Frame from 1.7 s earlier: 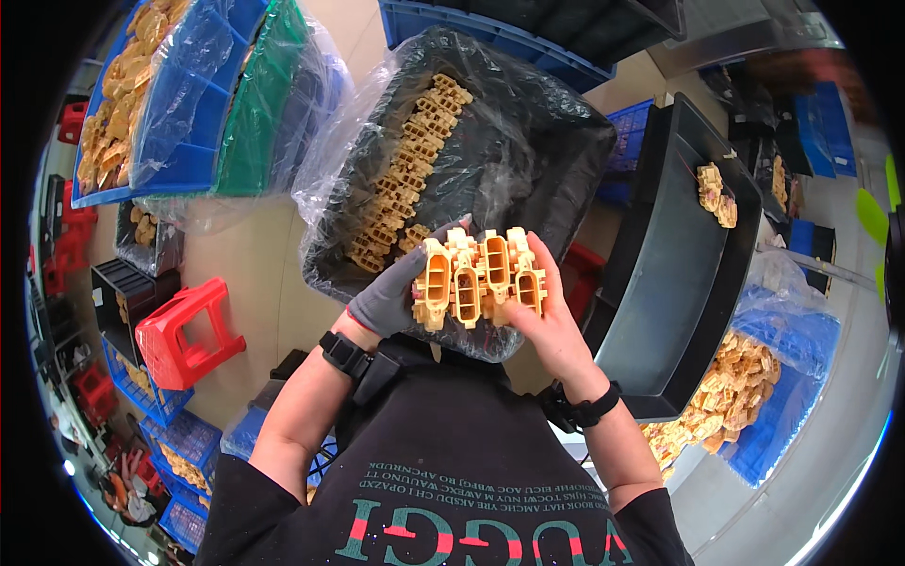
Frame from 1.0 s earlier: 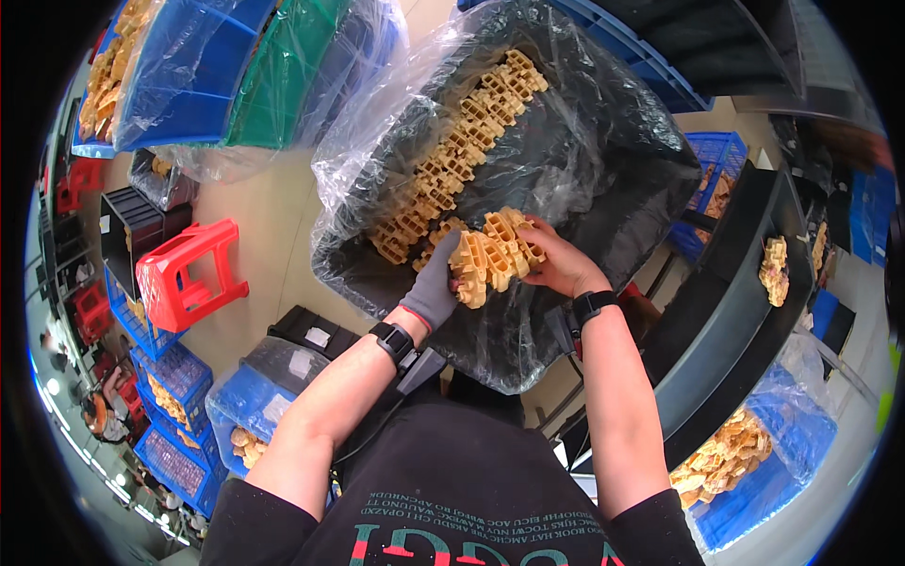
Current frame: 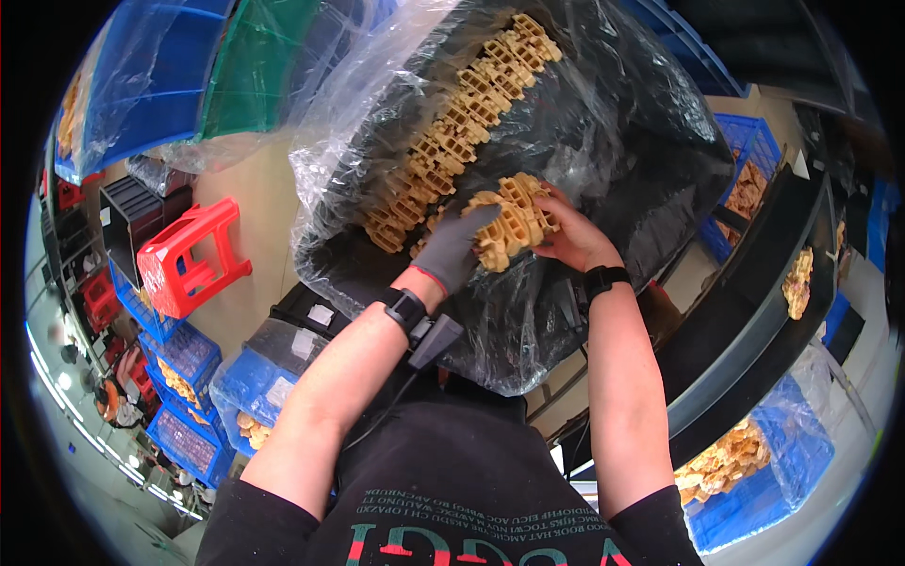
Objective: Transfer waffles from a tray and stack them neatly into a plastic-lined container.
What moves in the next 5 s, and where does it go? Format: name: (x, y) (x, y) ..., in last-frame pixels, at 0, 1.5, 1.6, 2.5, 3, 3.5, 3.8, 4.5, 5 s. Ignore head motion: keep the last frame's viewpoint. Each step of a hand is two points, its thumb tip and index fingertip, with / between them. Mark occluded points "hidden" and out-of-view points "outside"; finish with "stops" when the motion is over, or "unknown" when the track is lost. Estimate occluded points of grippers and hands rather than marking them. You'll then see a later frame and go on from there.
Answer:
bunch of tan waffle-like parts: (509, 221) (493, 179) (494, 179) (499, 172) (502, 174) (499, 172) (512, 186) stops
tan waffle-like part: (802, 272) (802, 272) (802, 272) (802, 272) (802, 272) (802, 272) (802, 272) (805, 291) (786, 245)
tan waffle-like part: (797, 299) (797, 299) (797, 299) (797, 299) (797, 299) (797, 299) (797, 299) (786, 286) (744, 344)
left hand: (494, 210)/(494, 199) (470, 224)/(466, 203) (470, 217)/(462, 196) (476, 201)/(470, 184) (477, 208)/(469, 184) (471, 211)/(463, 183) (477, 213)/(471, 191) (781, 296)/(806, 289) (768, 277)/(773, 277)
right hand: (539, 197)/(535, 188) (503, 164)/(525, 144) (504, 164)/(525, 143) (505, 157)/(518, 137) (513, 158)/(527, 139) (525, 140)/(541, 126) (622, 160)/(630, 139) (780, 301)/(796, 284) (734, 359)/(747, 350)

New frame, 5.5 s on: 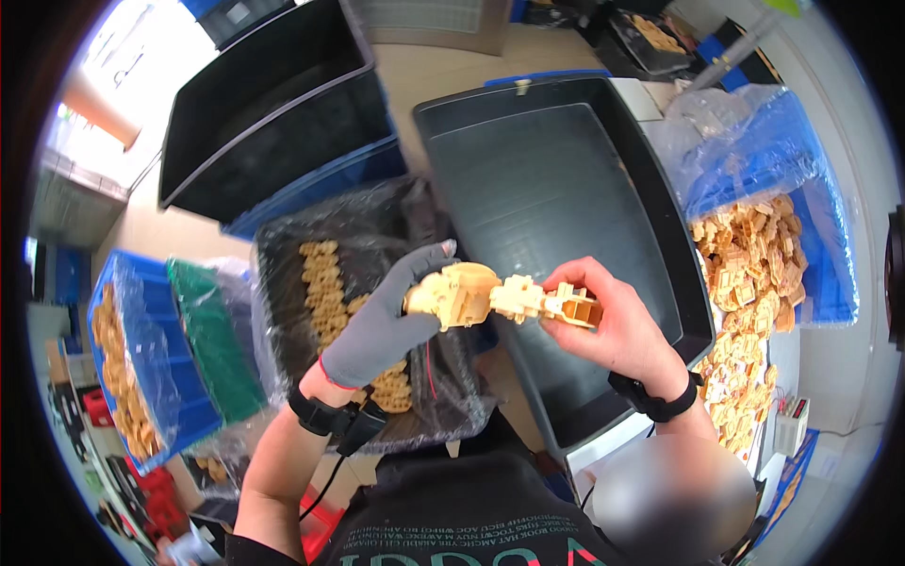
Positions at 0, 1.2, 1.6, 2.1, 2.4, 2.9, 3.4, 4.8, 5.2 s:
tan waffle-like part: (452, 294) (349, 430) (357, 438) (349, 411) (350, 386) (361, 369) (364, 357) (355, 286) (362, 285)
tan waffle-like part: (544, 301) (351, 426) (362, 490) (359, 406) (357, 374) (371, 355) (375, 350) (355, 271) (358, 271)
left hand: (433, 321)/(447, 253) (315, 417)/(331, 387) (322, 416)/(364, 390) (317, 387)/(347, 360) (326, 356)/(339, 337) (351, 352)/(351, 335) (366, 348)/(361, 342) (377, 373)/(365, 361) (425, 382)/(417, 361)
right hand: (548, 323)/(554, 290) (364, 442)/(365, 411) (380, 484)/(362, 457) (368, 395)/(357, 368) (352, 370)/(351, 337) (362, 339)/(372, 338) (373, 380)/(375, 326) (376, 285)/(347, 257) (439, 307)/(440, 308)

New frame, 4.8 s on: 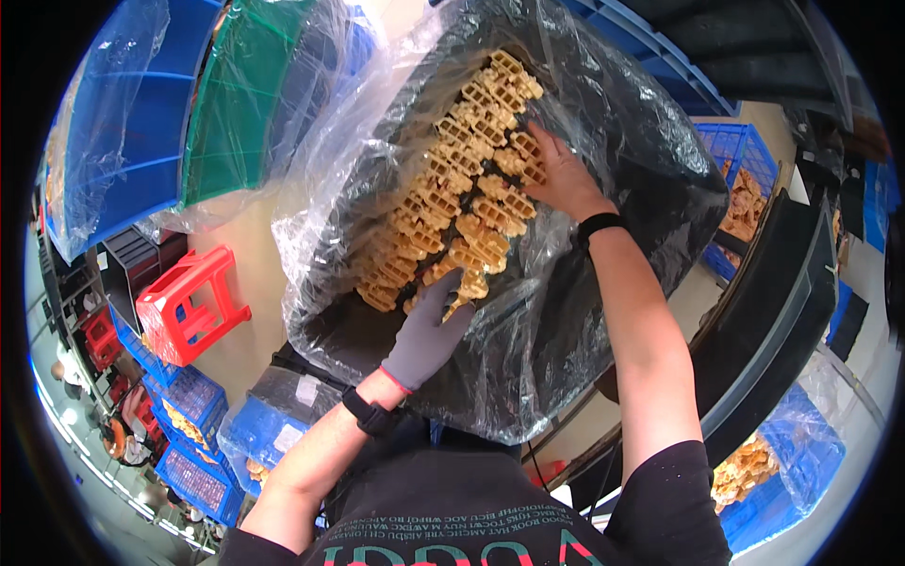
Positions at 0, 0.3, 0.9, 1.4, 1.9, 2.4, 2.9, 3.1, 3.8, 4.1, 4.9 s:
plastic-lined black bin: (506, 219) (506, 219) (506, 219) (506, 219) (506, 219) (506, 219) (505, 221) (491, 206) (512, 220) (447, 391) (447, 391)
shallow black tray: (771, 333) (771, 333) (771, 333) (771, 333) (771, 333) (771, 333) (771, 333) (771, 333) (771, 333) (711, 409) (599, 412)
left hand: (463, 309)/(451, 270) (493, 345)/(501, 311) (502, 363)/(515, 335) (507, 376)/(515, 350) (495, 396)/(511, 360) (345, 384)/(347, 344) (306, 285)/(300, 250) (290, 279)/(291, 251) (343, 306)/(318, 259) (635, 429)/(645, 361) (477, 367)/(513, 298)
right hand: (531, 187)/(533, 124) (560, 269)/(555, 265) (564, 266)/(565, 266) (588, 244)/(585, 236) (570, 271)/(573, 273) (497, 341)/(498, 322) (493, 405)/(515, 393) (489, 384)/(500, 369) (494, 413)/(504, 394) (559, 489)/(554, 468) (474, 488)/(476, 473)

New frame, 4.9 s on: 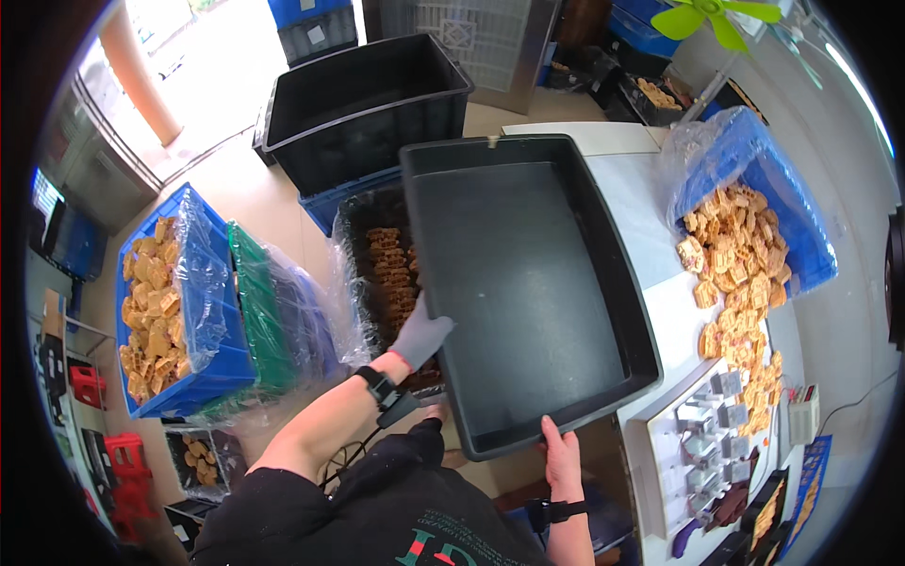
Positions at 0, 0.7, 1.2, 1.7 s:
shallow black tray: (526, 290) (453, 284) (445, 282) (435, 262)
left hand: (449, 320)/(440, 286) (368, 301)/(368, 285) (356, 289)/(359, 278) (351, 256)/(328, 229)
right hand: (547, 418)/(544, 415) (454, 389)/(450, 392) (456, 399)/(446, 411) (448, 549)/(441, 555)

